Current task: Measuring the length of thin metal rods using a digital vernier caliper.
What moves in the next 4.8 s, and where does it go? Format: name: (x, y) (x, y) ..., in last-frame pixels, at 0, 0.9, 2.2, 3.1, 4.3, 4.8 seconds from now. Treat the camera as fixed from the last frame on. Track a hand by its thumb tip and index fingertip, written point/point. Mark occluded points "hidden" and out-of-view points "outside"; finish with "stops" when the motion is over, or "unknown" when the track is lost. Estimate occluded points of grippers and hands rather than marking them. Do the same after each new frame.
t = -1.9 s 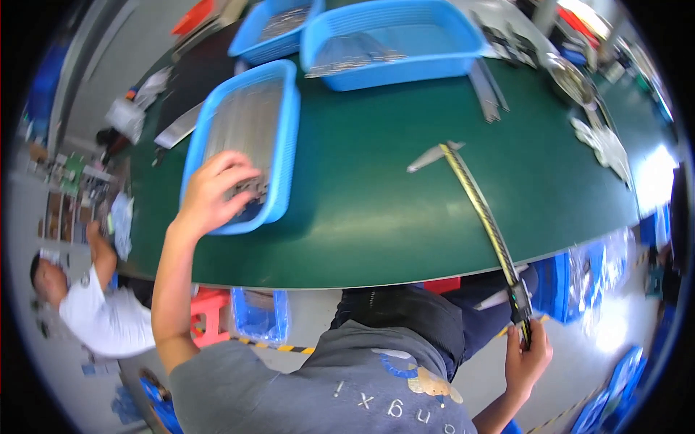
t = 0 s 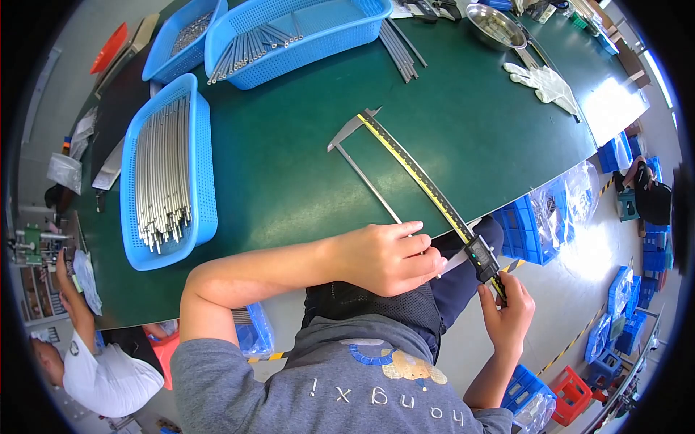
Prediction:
thin metal rod: (389, 208) (383, 204) (405, 229) hidden hidden hidden
left hand: (422, 268)/(440, 261) (406, 253)/(418, 245) (400, 258)/(414, 253) (181, 121)/(175, 126) (410, 259)/(415, 254) (409, 255)/(413, 251)
right hand: (480, 287)/(498, 277) (474, 291)/(489, 282) (472, 296)/(491, 290) (484, 282)/(501, 278) stops

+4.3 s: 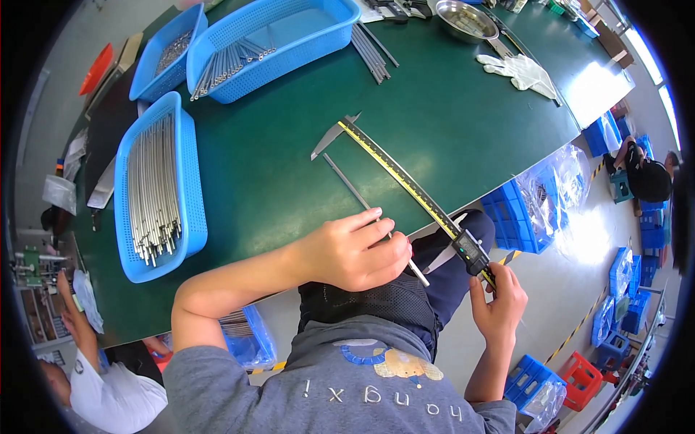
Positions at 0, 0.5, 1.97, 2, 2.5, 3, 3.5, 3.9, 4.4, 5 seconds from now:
digital vernier caliper: (422, 197) (424, 197) (408, 204) (408, 204) (405, 201) (418, 196) (422, 191) (418, 200) (421, 197) (425, 198)
thin metal rod: (376, 217) (373, 213) (365, 210) (366, 210) (361, 211) (208, 48) hidden hidden hidden hidden
thin metal rod: hidden hidden hidden hidden hidden hidden hidden (161, 185) (372, 222) (370, 216)
left hand: (397, 257)/(401, 251) (395, 253)/(398, 248) (376, 239)/(401, 228) (376, 240)/(399, 228) (378, 249)/(388, 238) (207, 45)/(211, 35) (164, 131)/(161, 134) (160, 139)/(154, 140) (392, 264)/(414, 263) (392, 260)/(403, 252)
right hand: (473, 279)/(488, 269) (474, 279)/(489, 269) (452, 284)/(474, 274) (451, 284)/(474, 273) (451, 280)/(472, 269) (468, 278)/(484, 267) (474, 274)/(490, 264) (466, 278)/(483, 268) stops

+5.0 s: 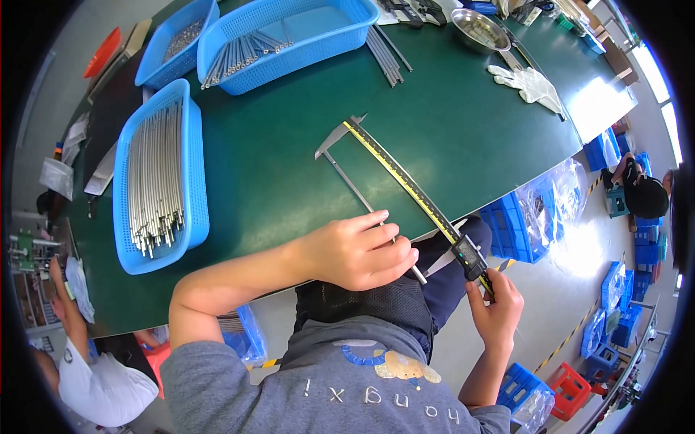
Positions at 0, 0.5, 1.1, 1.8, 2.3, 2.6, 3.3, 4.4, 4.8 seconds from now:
digital vernier caliper: (428, 202) (413, 197) (418, 202) (408, 204) (409, 204) (417, 205) (424, 198) (421, 202) (418, 199)
thin metal rod: hidden hidden hidden hidden hidden hidden hidden (153, 68) (387, 245)
left hand: (395, 261)/(407, 254) (382, 242)/(400, 234) (386, 242)/(404, 235) (377, 236)/(397, 230) (384, 250)/(404, 235) (365, 255)/(385, 246) (179, 92)/(177, 85) (159, 83)/(163, 66) (400, 289)/(413, 287)
right hand: (467, 285)/(485, 274) (461, 284)/(478, 275) (465, 290)/(480, 272) (453, 287)/(472, 281) (445, 291)/(470, 276) (458, 292)/(475, 281) (467, 284)/(483, 274) stops

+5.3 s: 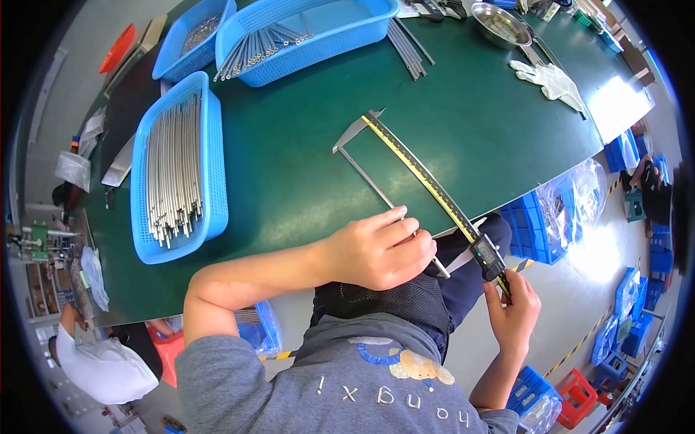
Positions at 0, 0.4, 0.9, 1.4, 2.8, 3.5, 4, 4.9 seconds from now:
digital vernier caliper: (443, 199) (442, 199) (436, 197) (439, 198) hidden (436, 196) (435, 199) (429, 199)
thin metal rod: (395, 209) (396, 210) (390, 204) (392, 207) (397, 205) (392, 206) (392, 205) (389, 226)
left hand: (418, 255)/(424, 248) (420, 254)/(424, 248) (406, 240)/(428, 231) (404, 241)/(427, 234) (415, 246)/(432, 237) (403, 236)/(428, 232) (402, 237)/(423, 229) (400, 267)/(409, 257)

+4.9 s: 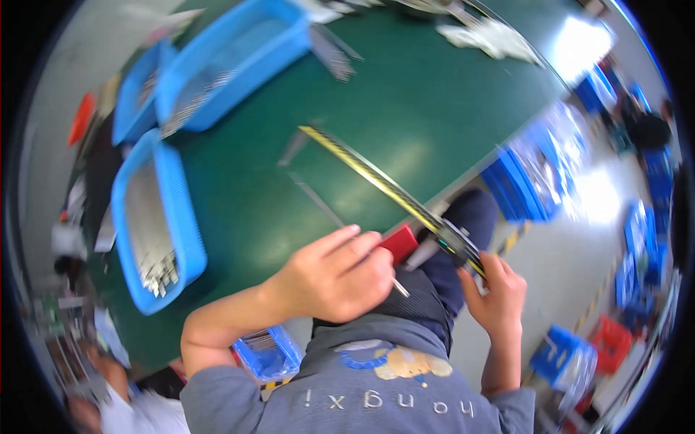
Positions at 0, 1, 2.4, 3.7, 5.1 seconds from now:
digital vernier caliper: (396, 193) (415, 179) (416, 158) (405, 170) (394, 186)
thin metal rod: hidden hidden (356, 181) (354, 186) (349, 205)
left hand: (370, 270)/(376, 260) (150, 181)/(145, 175) (405, 241)/(408, 233) (391, 238)/(402, 225) (377, 243)/(384, 236)
right hand: (461, 273)/(478, 260) (480, 263)/(494, 249) (480, 239)/(494, 225) (470, 259)/(485, 239) (451, 267)/(474, 251)

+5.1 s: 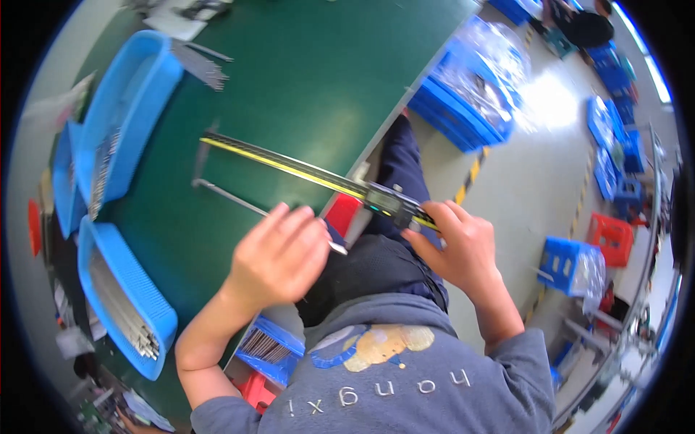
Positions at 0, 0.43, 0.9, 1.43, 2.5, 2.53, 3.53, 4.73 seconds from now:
digital vernier caliper: (319, 175) (336, 166) (341, 155) (339, 162) (340, 161) (340, 161) (330, 165) (325, 177)
thin metal rod: (273, 216) (83, 173) hidden hidden hidden hidden hidden hidden
thin metal rod: hidden hidden hidden (110, 279) (285, 209) (286, 208) (279, 204) (275, 209)
left hand: (315, 242)/(318, 234) (82, 169)/(78, 160) (104, 242)/(102, 249) (87, 256)/(88, 258) (329, 240)/(327, 231) (329, 240)/(327, 231) (312, 232)/(317, 219) (305, 234)/(313, 216)
right hand: (408, 237)/(427, 213) (426, 230)/(439, 210) (434, 220)/(445, 199) (430, 224)/(443, 204) (431, 228)/(445, 207) (431, 229)/(445, 207) (424, 232)/(437, 213) (416, 241)/(435, 222)

